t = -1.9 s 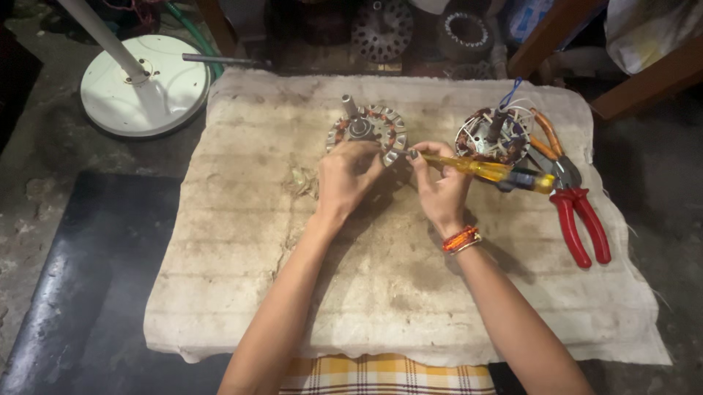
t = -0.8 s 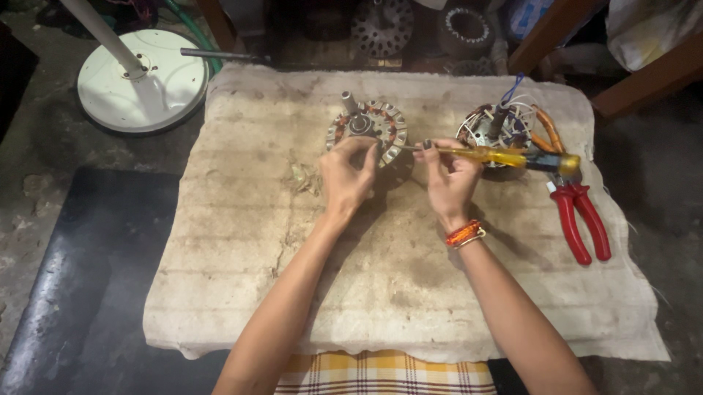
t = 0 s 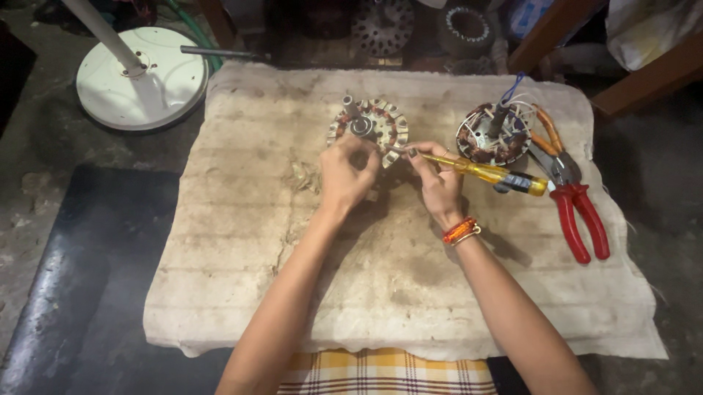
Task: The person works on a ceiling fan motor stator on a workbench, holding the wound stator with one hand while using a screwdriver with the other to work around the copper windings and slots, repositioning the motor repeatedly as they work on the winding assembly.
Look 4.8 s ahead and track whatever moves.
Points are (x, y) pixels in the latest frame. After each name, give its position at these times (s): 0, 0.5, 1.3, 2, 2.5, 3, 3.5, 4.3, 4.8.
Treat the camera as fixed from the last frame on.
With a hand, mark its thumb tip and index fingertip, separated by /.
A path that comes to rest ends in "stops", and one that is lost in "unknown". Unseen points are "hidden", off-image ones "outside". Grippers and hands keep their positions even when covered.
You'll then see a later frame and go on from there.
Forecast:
yellow-handled screwdriver: (472, 168) (425, 127) (433, 146) stops
left hand: (374, 151)/(375, 147) (374, 151)/(373, 148) (374, 148)/(375, 145) (378, 149)/(380, 139) (376, 156)/(379, 142) (376, 158)/(392, 136) (375, 162)/(386, 142) (379, 156)/(384, 147) (377, 156)/(381, 134)
right hand: (412, 151)/(406, 147) (432, 147)/(440, 149) (395, 174)/(401, 154) (424, 149)/(435, 124) (421, 152)/(434, 124) (403, 164)/(404, 151) (397, 163)/(410, 163) (389, 169)/(400, 160) (400, 155)/(404, 141)

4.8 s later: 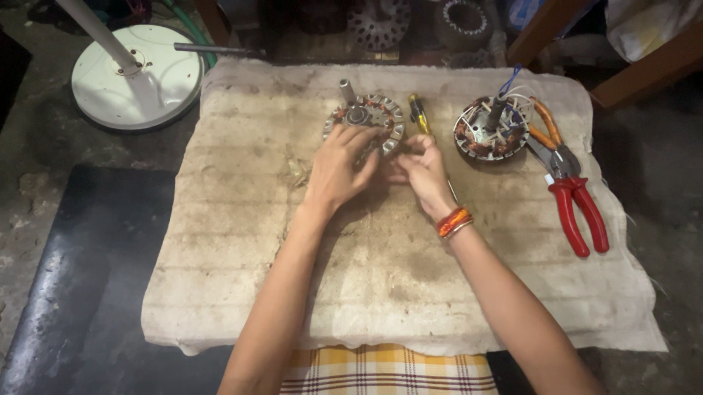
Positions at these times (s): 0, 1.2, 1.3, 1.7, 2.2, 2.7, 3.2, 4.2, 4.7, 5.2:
left hand: (375, 152)/(379, 130) (375, 156)/(382, 132) (374, 156)/(382, 132) (375, 155)/(383, 133) (374, 156)/(382, 132) (376, 160)/(383, 140) (380, 161)/(394, 135) (388, 174)/(398, 131) (386, 166)/(388, 128) (384, 168)/(387, 130)
right hand: (398, 150)/(403, 137) (424, 154)/(417, 105) (424, 152)/(430, 103) (439, 142)/(434, 107) (437, 137)/(437, 99) (413, 147)/(421, 104) (412, 149)/(426, 105) (420, 145)/(429, 110) (417, 146)/(434, 108) (413, 150)/(423, 110)

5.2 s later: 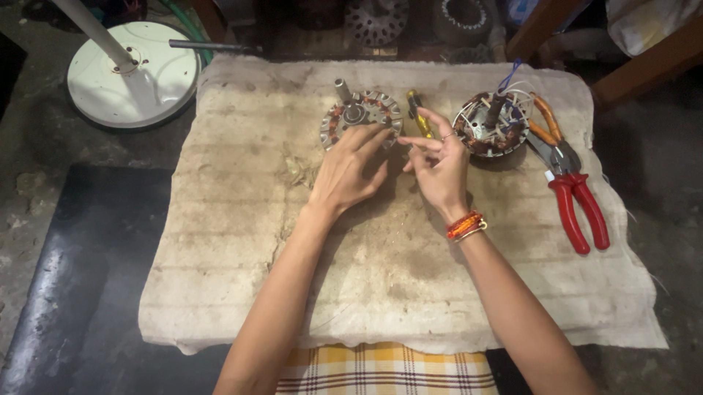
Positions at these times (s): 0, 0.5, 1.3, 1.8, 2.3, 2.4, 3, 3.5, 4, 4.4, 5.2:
left hand: (382, 166)/(386, 127) (383, 158)/(374, 125) (377, 159)/(378, 133) (376, 160)/(374, 133) (377, 163)/(372, 118) (374, 161)/(374, 122) (373, 160)/(383, 134) (375, 159)/(384, 123) (376, 156)/(388, 124) (380, 158)/(381, 122) (380, 154)/(381, 133)
right hand: (412, 147)/(421, 107) (410, 147)/(423, 115) (391, 158)/(403, 148) (398, 148)/(404, 134) (415, 125)/(422, 117) (418, 124)/(427, 117) (427, 133)/(442, 112) (409, 146)/(424, 104) (401, 156)/(418, 103) (391, 159)/(402, 123) (405, 169)/(407, 151)

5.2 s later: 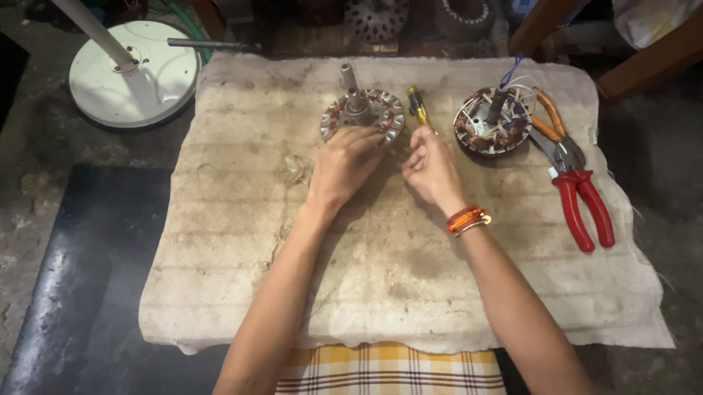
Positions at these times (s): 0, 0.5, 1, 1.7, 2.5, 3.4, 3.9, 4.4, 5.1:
yellow-handled screwdriver: (429, 135) (429, 135) (423, 145) (459, 155) (480, 136) (478, 121) (468, 106) (474, 104) (471, 112)
right hand: (407, 166)/(409, 149) (433, 167)/(448, 176) (436, 148)/(431, 150) (405, 150)/(407, 142) (425, 128)/(428, 122) (415, 119)/(409, 114) (403, 111)/(399, 118) (414, 110)/(407, 116) (414, 115)/(401, 118)

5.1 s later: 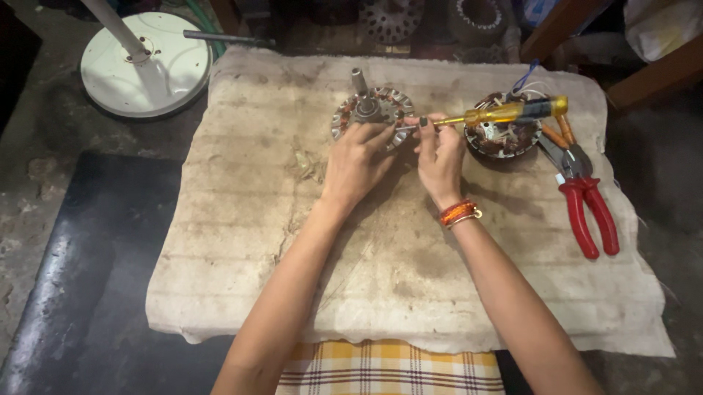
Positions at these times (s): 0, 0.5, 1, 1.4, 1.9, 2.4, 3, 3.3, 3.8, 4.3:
yellow-handled screwdriver: (480, 116) (475, 103) (455, 99) (431, 125) stops
right hand: (423, 116)/(410, 119) (418, 110)/(413, 118) (447, 130)/(446, 138) (422, 153)/(428, 141) (420, 139)/(436, 121) (422, 135)/(430, 119) (421, 146)/(428, 109) (412, 153)/(412, 110) (402, 151)/(402, 120) (402, 151)/(410, 148)

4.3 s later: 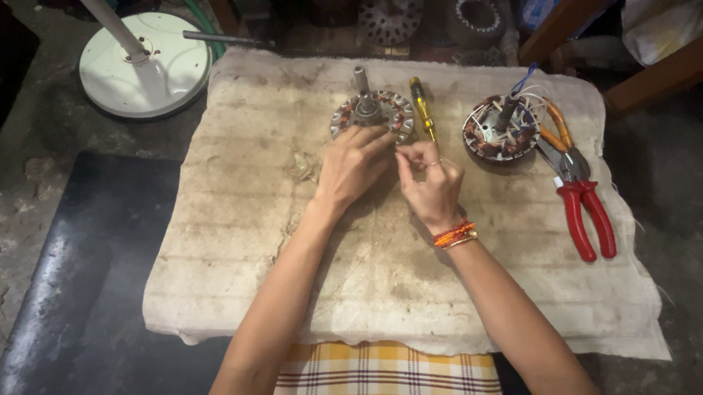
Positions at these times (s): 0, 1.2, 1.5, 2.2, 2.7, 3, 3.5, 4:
left hand: (386, 156)/(392, 132) (384, 157)/(395, 131) (384, 159)/(399, 128) (383, 158)/(388, 130) (383, 159)/(385, 129) (383, 159)/(386, 128) (358, 128)/(343, 100) (365, 129)/(361, 106)
right hand: (401, 153)/(409, 150) (419, 143)/(429, 132) (415, 147)/(428, 136) (403, 155)/(404, 143) (405, 158)/(403, 147) (401, 165)/(403, 156) (392, 164)/(396, 158) (385, 169)/(389, 166)

